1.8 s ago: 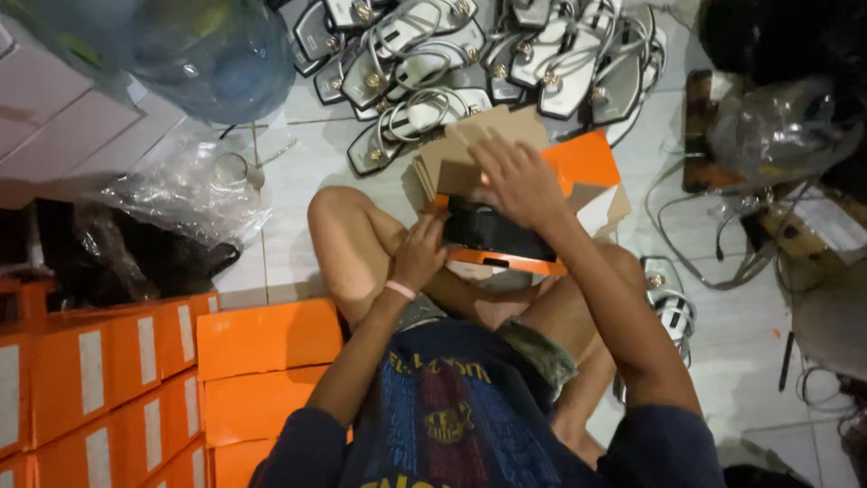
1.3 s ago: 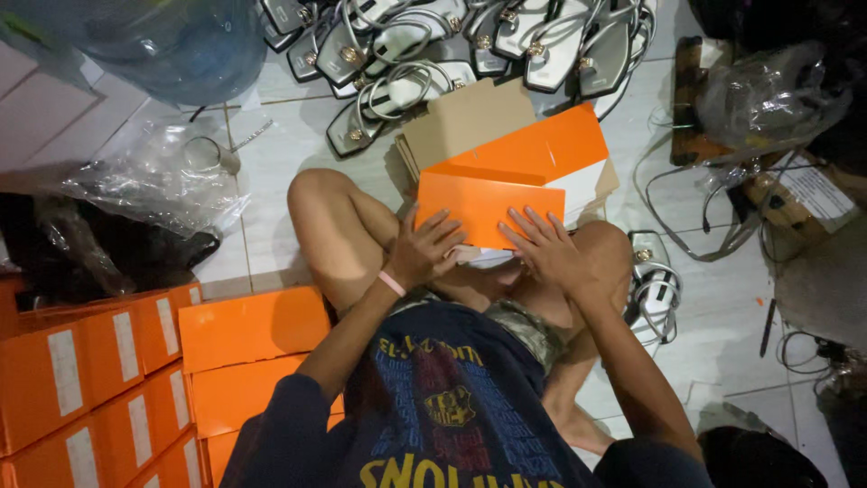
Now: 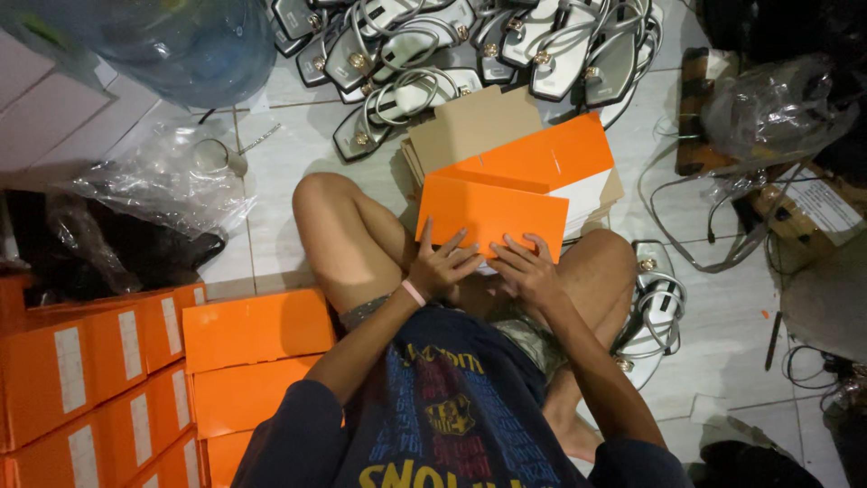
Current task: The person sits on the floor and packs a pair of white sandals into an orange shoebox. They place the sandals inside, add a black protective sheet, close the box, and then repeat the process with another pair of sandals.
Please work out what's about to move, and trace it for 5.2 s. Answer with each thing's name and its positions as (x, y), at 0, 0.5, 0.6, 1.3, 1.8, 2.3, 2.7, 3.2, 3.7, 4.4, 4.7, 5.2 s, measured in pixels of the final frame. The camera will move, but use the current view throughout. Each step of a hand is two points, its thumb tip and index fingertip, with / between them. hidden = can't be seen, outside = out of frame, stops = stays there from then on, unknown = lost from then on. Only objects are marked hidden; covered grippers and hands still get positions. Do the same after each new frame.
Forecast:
orange shoebox with black lining: (492, 221) (490, 209) (491, 211) (501, 202) (505, 198) (503, 204) (382, 270) (357, 466) outside hidden hidden hidden
orange and white folding shoebox: (546, 165) (546, 165) (546, 165) (546, 165) (546, 165) (546, 165) (546, 165) (546, 165) (546, 165) (545, 190) (544, 190) (505, 214)
left hand: (483, 256)/(493, 247) (483, 249)/(491, 241) (486, 250)/(489, 242) (495, 238)/(498, 233) (499, 229)/(499, 221) (505, 244)/(548, 174) (387, 283)/(419, 233) (364, 482)/(366, 429) outside/(376, 469) (532, 238)/(569, 218) (540, 235)/(556, 230) (483, 204)/(461, 167)
right hand: (490, 280)/(480, 253) (492, 251)/(486, 243) (491, 252)/(486, 244) (500, 239)/(497, 231) (508, 231)/(506, 221) (545, 225)/(551, 214) (591, 248)/(593, 241) (563, 209)/(560, 207) (570, 220)/(567, 214) (580, 258)/(580, 254) (557, 258)/(573, 231) (520, 238)/(546, 239)

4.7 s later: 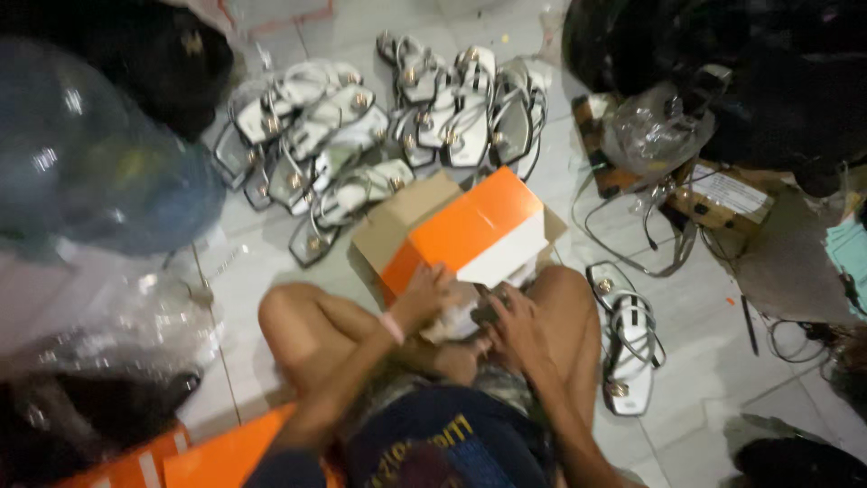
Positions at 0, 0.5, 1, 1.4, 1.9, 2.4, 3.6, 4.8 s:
orange and white folding shoebox: (467, 247) (436, 279) (431, 269) (429, 273) (427, 275) (428, 274) (493, 341) (419, 309)
left hand: (453, 301)/(467, 291) (372, 288)/(337, 255) (386, 313)/(392, 292) (392, 305)/(359, 272) (400, 314)/(367, 272) (419, 314)/(399, 306) (514, 394)/(509, 385) (372, 305)/(375, 314)
right hand: (479, 321)/(484, 287) (434, 309)/(465, 301) (423, 293)/(437, 267) (468, 278)/(478, 262) (443, 318)/(442, 293) (458, 294)/(479, 257) (598, 370)/(611, 362) (659, 350)/(676, 338)

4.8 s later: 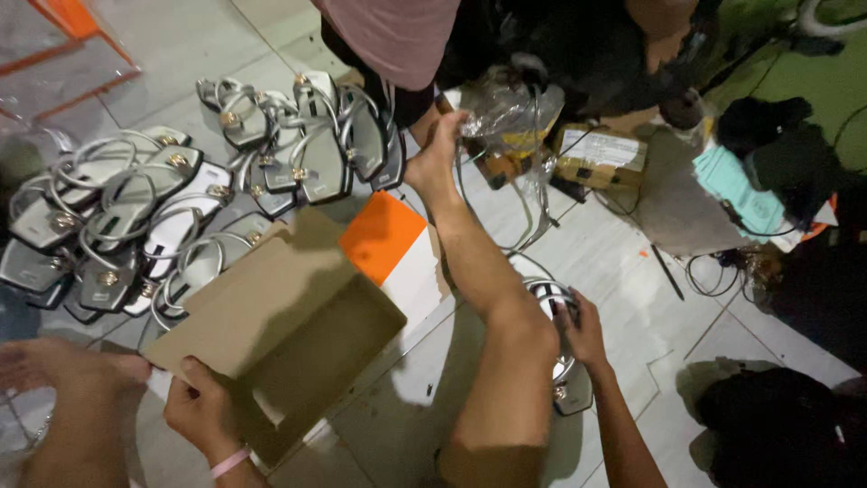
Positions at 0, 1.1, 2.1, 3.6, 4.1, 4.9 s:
orange and white folding shoebox: (282, 339) (309, 355) (322, 357) stops
white strappy sandal with gold ornament: hidden hidden hidden (171, 106) (359, 270) (345, 352)
white strappy sandal with gold ornament: (322, 146) (322, 146) (322, 146) (304, 151) (455, 317) (435, 380)
left hand: (188, 354)/(207, 363) (265, 391)/(219, 390) outside outside (351, 447)/(318, 447) (353, 396)/(317, 366)
right hand: (555, 296)/(569, 278) (552, 307)/(565, 277) (297, 196)/(302, 184) (368, 219)/(358, 185) (492, 379)/(480, 335) (492, 395)/(473, 365)

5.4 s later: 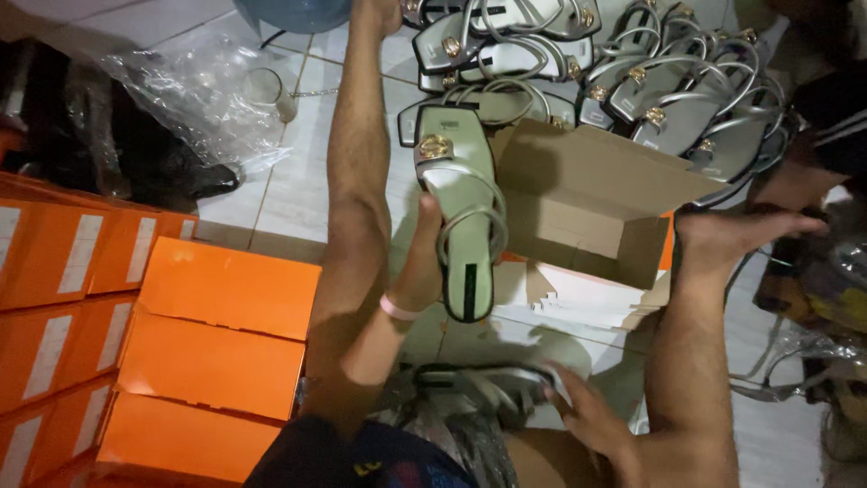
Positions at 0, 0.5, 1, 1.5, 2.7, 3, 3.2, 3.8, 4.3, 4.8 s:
orange and white folding shoebox: (589, 210) (589, 192) (616, 208) stops
white strappy sandal with gold ornament: (458, 210) (466, 324) (503, 308) (523, 315) (527, 333) (545, 337) (522, 339) (526, 347) (531, 375) (528, 368)
white strappy sandal with gold ornament: (488, 389) (519, 395) stops
left hand: (428, 195)/(487, 207) (474, 353)/(447, 284) (500, 316)/(494, 258) (522, 320)/(523, 310) (537, 364)/(534, 358) (528, 383)/(534, 370) (499, 369)/(498, 372) (540, 384)/(528, 379) (538, 391)/(549, 371) (531, 381)/(508, 369)
right hand: (550, 397)/(547, 363) (575, 251)/(587, 258) (554, 319)/(545, 304) (548, 318)/(540, 314) (538, 361)/(536, 361) (557, 394)/(562, 405) (567, 401)/(574, 412) (562, 404)/(557, 400) (550, 392)/(546, 394) (546, 402)/(544, 407)

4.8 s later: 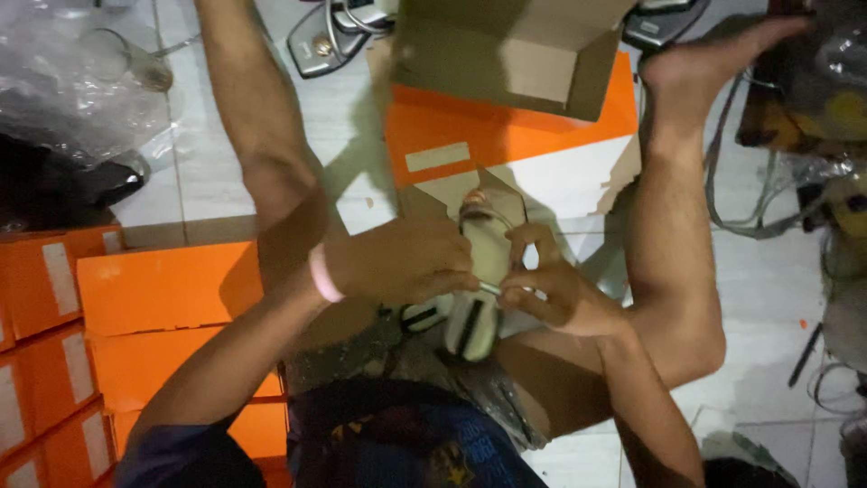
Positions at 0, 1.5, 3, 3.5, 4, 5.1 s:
white strappy sandal with gold ornament: (480, 275) (517, 278) (504, 309) (474, 278) (485, 284) (505, 280)
left hand: (475, 289)/(454, 283) (507, 308)/(491, 304) (511, 323)/(498, 310) (517, 320)/(507, 307) (488, 310)/(478, 307) (497, 319)/(492, 313)
right hand: (511, 302)/(512, 307) (521, 315)/(522, 300) (540, 323)/(534, 313) (527, 320)/(523, 306) (552, 334)/(546, 325) (533, 330)/(524, 318)

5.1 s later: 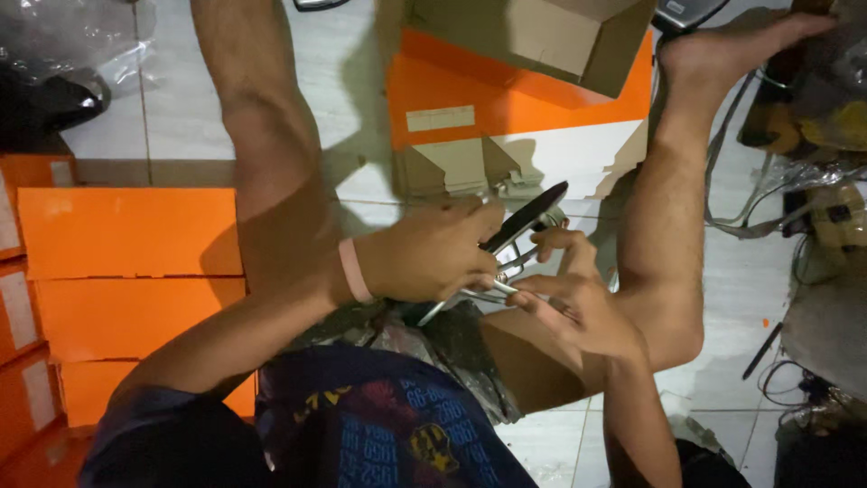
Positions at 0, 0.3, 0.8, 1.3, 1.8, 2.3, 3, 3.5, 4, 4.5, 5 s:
white strappy sandal with gold ornament: (499, 251) (477, 247) (471, 261) (492, 278) (489, 273) (494, 286) (498, 190) (472, 131) stops
white strappy sandal with gold ornament: hidden hidden hidden hidden (451, 294) (451, 294) (451, 294) (451, 294) (466, 269) (484, 289) (509, 392)
left hand: (488, 290)/(482, 284) (470, 278)/(470, 270) (489, 295)/(475, 278) (515, 297)/(489, 284) (459, 268)/(442, 257) (469, 297)/(454, 277) (509, 205)/(516, 189) (482, 179)/(467, 130) (445, 282)/(471, 260) (466, 272)/(471, 261) (506, 298)/(507, 278)
right hand: (520, 304)/(513, 291) (521, 306)/(515, 294) (520, 313)/(514, 296) (516, 299)/(510, 284) (513, 303)/(509, 297) (504, 312)/(501, 308) (533, 194)/(534, 164) (532, 183)/(554, 151) (557, 193)/(568, 173) (545, 228)/(546, 220) (513, 297)/(509, 285)

